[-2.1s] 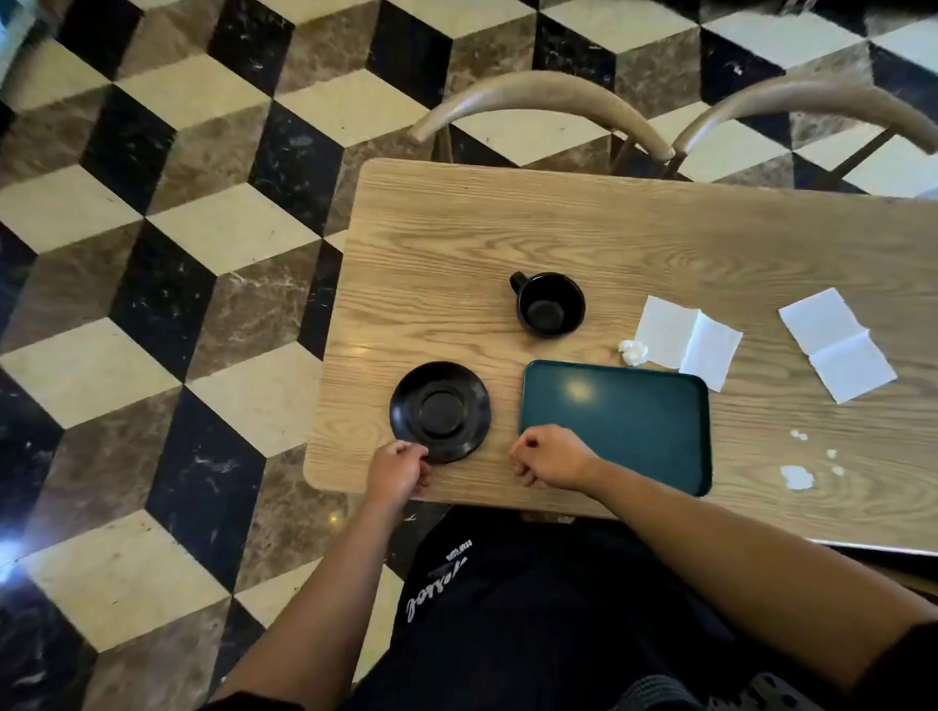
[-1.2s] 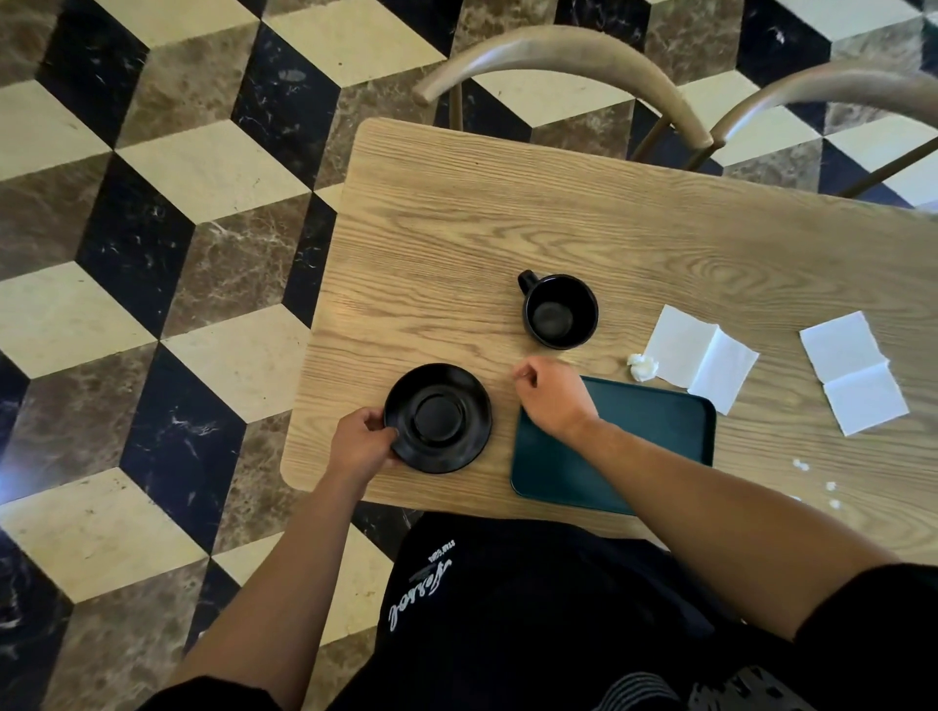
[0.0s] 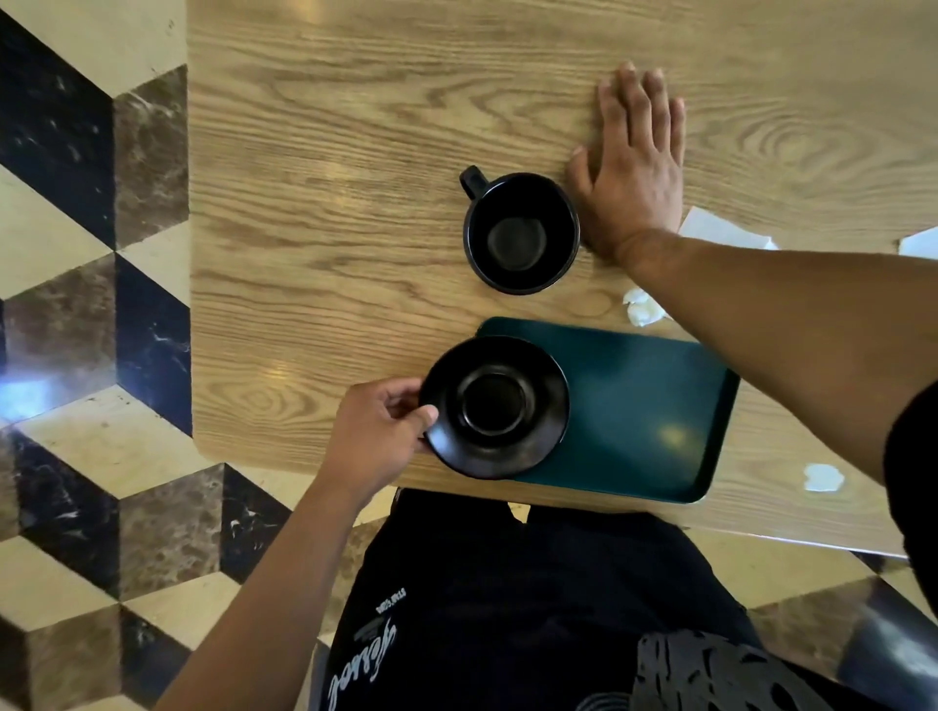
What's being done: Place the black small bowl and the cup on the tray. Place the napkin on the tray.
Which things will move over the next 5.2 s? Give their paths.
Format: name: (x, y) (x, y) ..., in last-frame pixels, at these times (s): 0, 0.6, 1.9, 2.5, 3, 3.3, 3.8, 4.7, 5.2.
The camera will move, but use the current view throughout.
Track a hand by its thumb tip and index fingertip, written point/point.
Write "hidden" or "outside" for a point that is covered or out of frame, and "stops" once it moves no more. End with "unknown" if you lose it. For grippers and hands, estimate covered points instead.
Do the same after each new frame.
black saucer-like bowl: (494, 406) (522, 414) stops
black cup: (520, 233) (520, 233) (520, 233) (520, 233) (515, 237) (575, 285) (673, 406) (657, 386) (657, 386)
white paper napkin: (724, 230) (724, 230) (724, 230) (724, 230) (724, 230) (724, 230) (724, 230) (724, 230) (716, 259)
left hand: (433, 411)/(441, 390) (463, 413)/(461, 397) (452, 281)/(435, 230) (456, 288)/(439, 234) stops
right hand: (590, 147)/(618, 83) (589, 147)/(620, 82) (588, 150)/(620, 84) (612, 148)/(607, 125) (475, 295)/(552, 175) (532, 342)/(629, 225) (621, 458)/(706, 352) (611, 456)/(698, 322) (714, 305)/(727, 332)

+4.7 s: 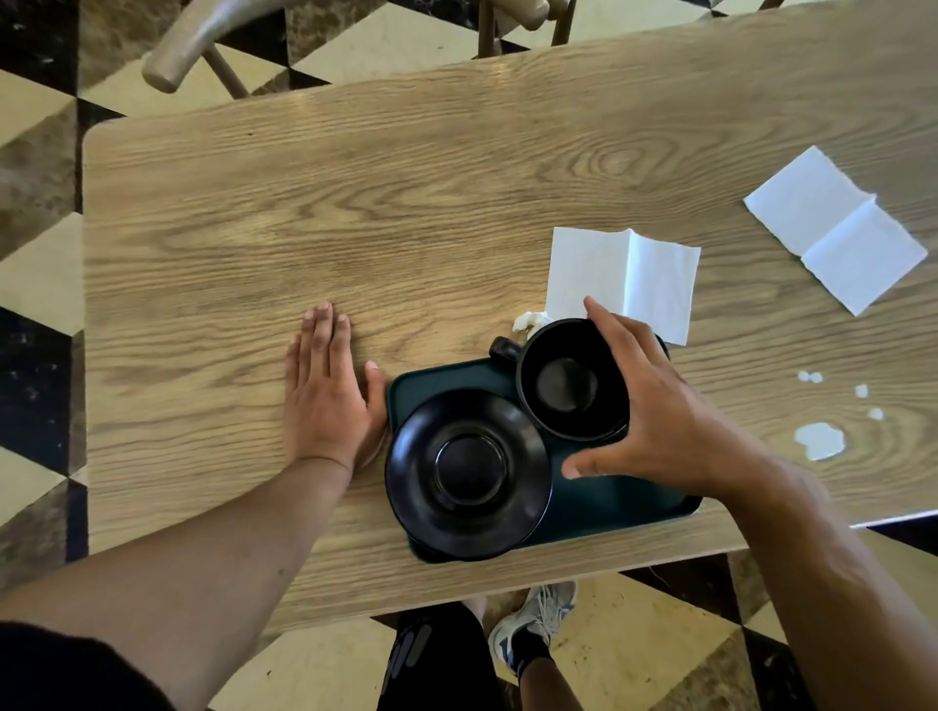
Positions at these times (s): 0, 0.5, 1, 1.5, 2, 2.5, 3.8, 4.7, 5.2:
white paper napkin: (626, 279) (608, 272) (634, 265) (620, 533) (605, 478) stops
white paper napkin: (835, 229) (835, 229) (835, 229) (835, 229) (835, 229) (835, 229) (823, 226) (860, 253) (735, 504)
left hand: (366, 364)/(332, 319) (366, 364)/(332, 320) (365, 363)/(332, 319) (365, 363)/(330, 318) (363, 362)/(330, 315) (364, 361)/(332, 316) (621, 236)/(627, 187) (616, 229)/(627, 184) (614, 231)/(624, 185)
right hand: (559, 472)/(585, 302) (611, 298)/(637, 320) (672, 284)/(677, 272) (646, 491)/(652, 486) (639, 445)/(638, 441) (639, 459)/(651, 436) (833, 249)/(829, 267) (932, 287)/(931, 293) (812, 492)/(819, 481)

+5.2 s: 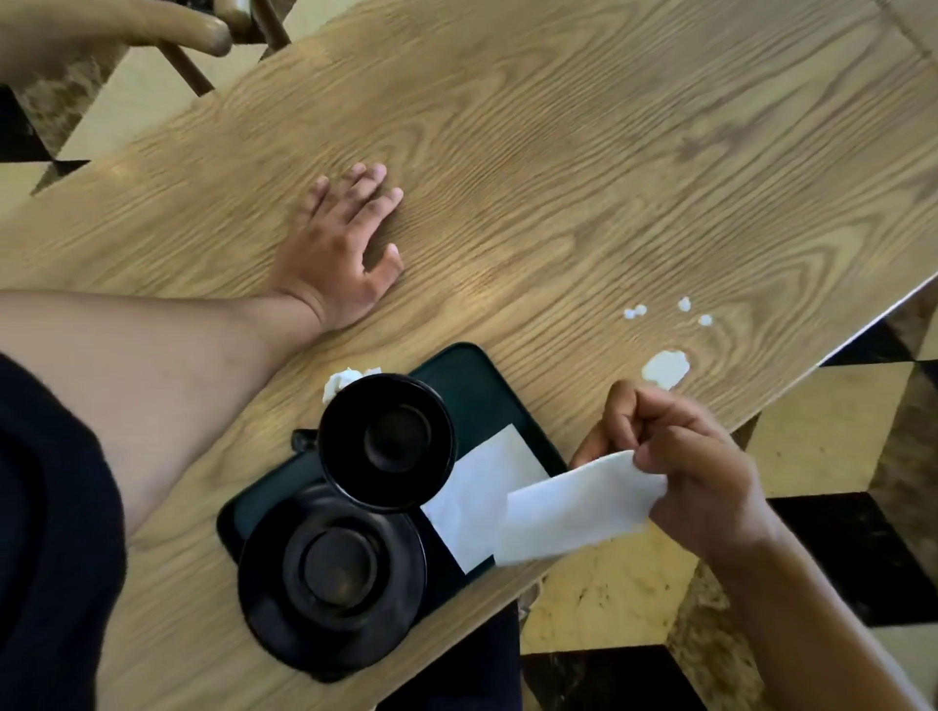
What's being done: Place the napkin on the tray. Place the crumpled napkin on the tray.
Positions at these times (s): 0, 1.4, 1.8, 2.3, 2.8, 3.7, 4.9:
white paper napkin: (575, 507) (468, 509) (478, 492) stops
crumpled white napkin: (346, 381) (346, 381) (346, 381) (346, 381) (346, 381) (339, 393) (471, 404)
right hand: (630, 471)/(629, 460) (487, 466)/(480, 422) (521, 452)/(524, 405) (504, 479)/(506, 443) (515, 405)/(510, 394) (330, 382)/(336, 362) (498, 409)/(487, 388)

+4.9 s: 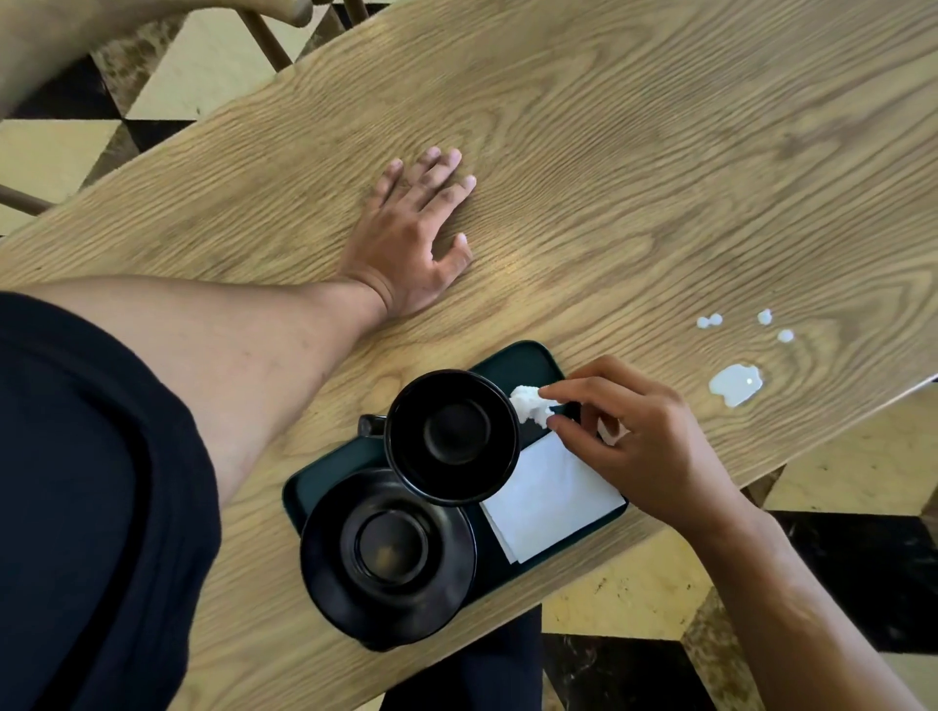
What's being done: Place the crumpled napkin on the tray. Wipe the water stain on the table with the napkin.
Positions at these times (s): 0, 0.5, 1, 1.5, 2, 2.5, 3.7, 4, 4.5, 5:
white paper napkin: (550, 498) (550, 498) (550, 498) (550, 498) (550, 498) (546, 504) (916, 367) (926, 336) (901, 289) (865, 309)
crumpled white napkin: (532, 405) (522, 364) (522, 364) (534, 410) stops
left hand: (461, 233)/(462, 178) (461, 232)/(459, 177) (461, 233)/(459, 177) (461, 233)/(459, 176) (460, 232)/(460, 176) (461, 231)/(461, 175) (461, 230)/(454, 181) (649, 217)/(649, 156) (669, 224)/(671, 162) (675, 224)/(675, 159)
right hand: (562, 414)/(551, 392) (571, 447)/(556, 416) (553, 405)/(550, 359) (536, 420)/(523, 393) (581, 441)/(571, 419) (583, 444)/(569, 428) (930, 383)/outside (867, 355)/(882, 337) (842, 290)/(840, 277) (809, 311)/(795, 293)

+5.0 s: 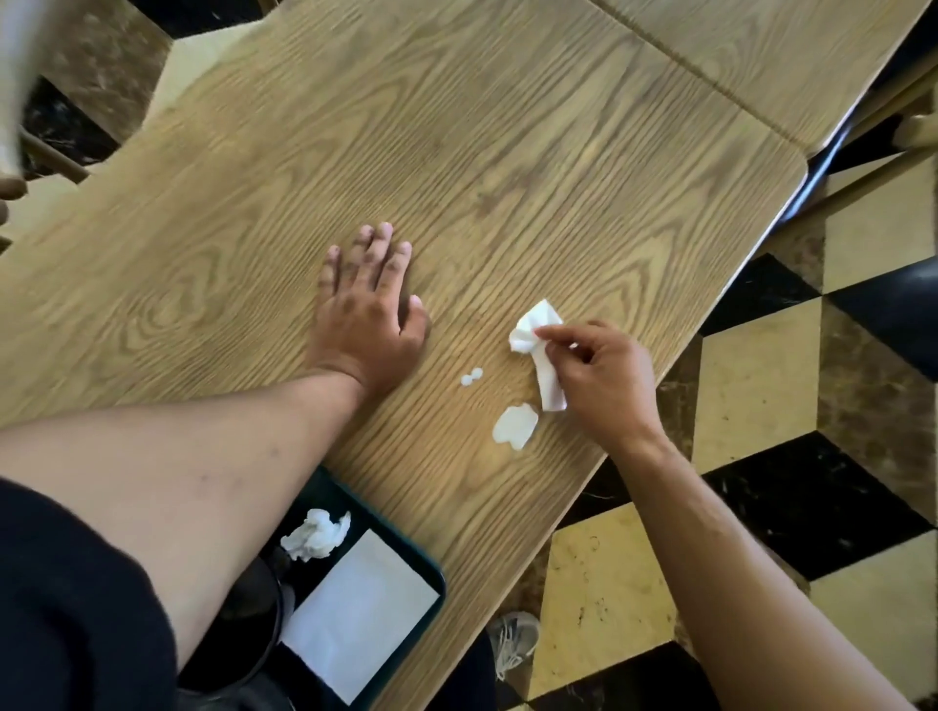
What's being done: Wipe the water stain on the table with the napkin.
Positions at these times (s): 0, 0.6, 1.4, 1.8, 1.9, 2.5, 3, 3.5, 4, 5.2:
white paper napkin: (541, 346) (466, 361) (483, 418) (524, 435) (554, 361) (575, 391) (553, 436) (588, 420) (587, 400) (562, 361)
right hand: (550, 339)/(532, 328) (481, 345)/(460, 354) (491, 431)/(482, 412) (556, 420)/(534, 421) (579, 363)/(560, 364) (592, 394)/(568, 360) (568, 416)/(540, 433) (582, 418)/(592, 391) (581, 407)/(603, 385) (567, 368)/(559, 356)

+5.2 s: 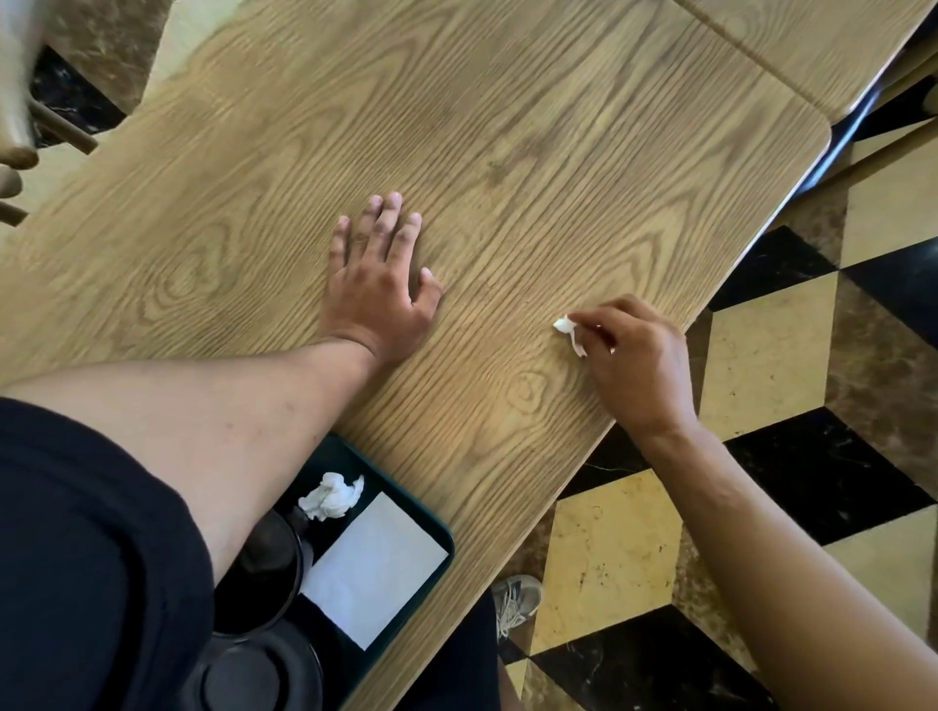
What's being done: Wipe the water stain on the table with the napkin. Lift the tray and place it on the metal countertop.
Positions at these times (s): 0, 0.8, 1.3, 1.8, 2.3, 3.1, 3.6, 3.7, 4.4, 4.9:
white paper napkin: (570, 333) (490, 421) (531, 338) (493, 439) (313, 450) (308, 460) stops
left hand: (424, 271)/(405, 216) (425, 270)/(406, 213) (425, 271)/(405, 216) (426, 274)/(409, 220) (284, 332)/(288, 282) (265, 347)/(277, 301) (168, 412)/(145, 379) (110, 507)/(88, 489) outside outside
right hand: (575, 340)/(568, 328) (507, 431)/(496, 420) (544, 333)/(535, 322) (505, 429)/(489, 418) (326, 431)/(305, 432) (348, 416)/(321, 414) (422, 451)/(393, 420) (452, 453)/(408, 421) (503, 614)/(507, 601) (516, 644)/(541, 640)

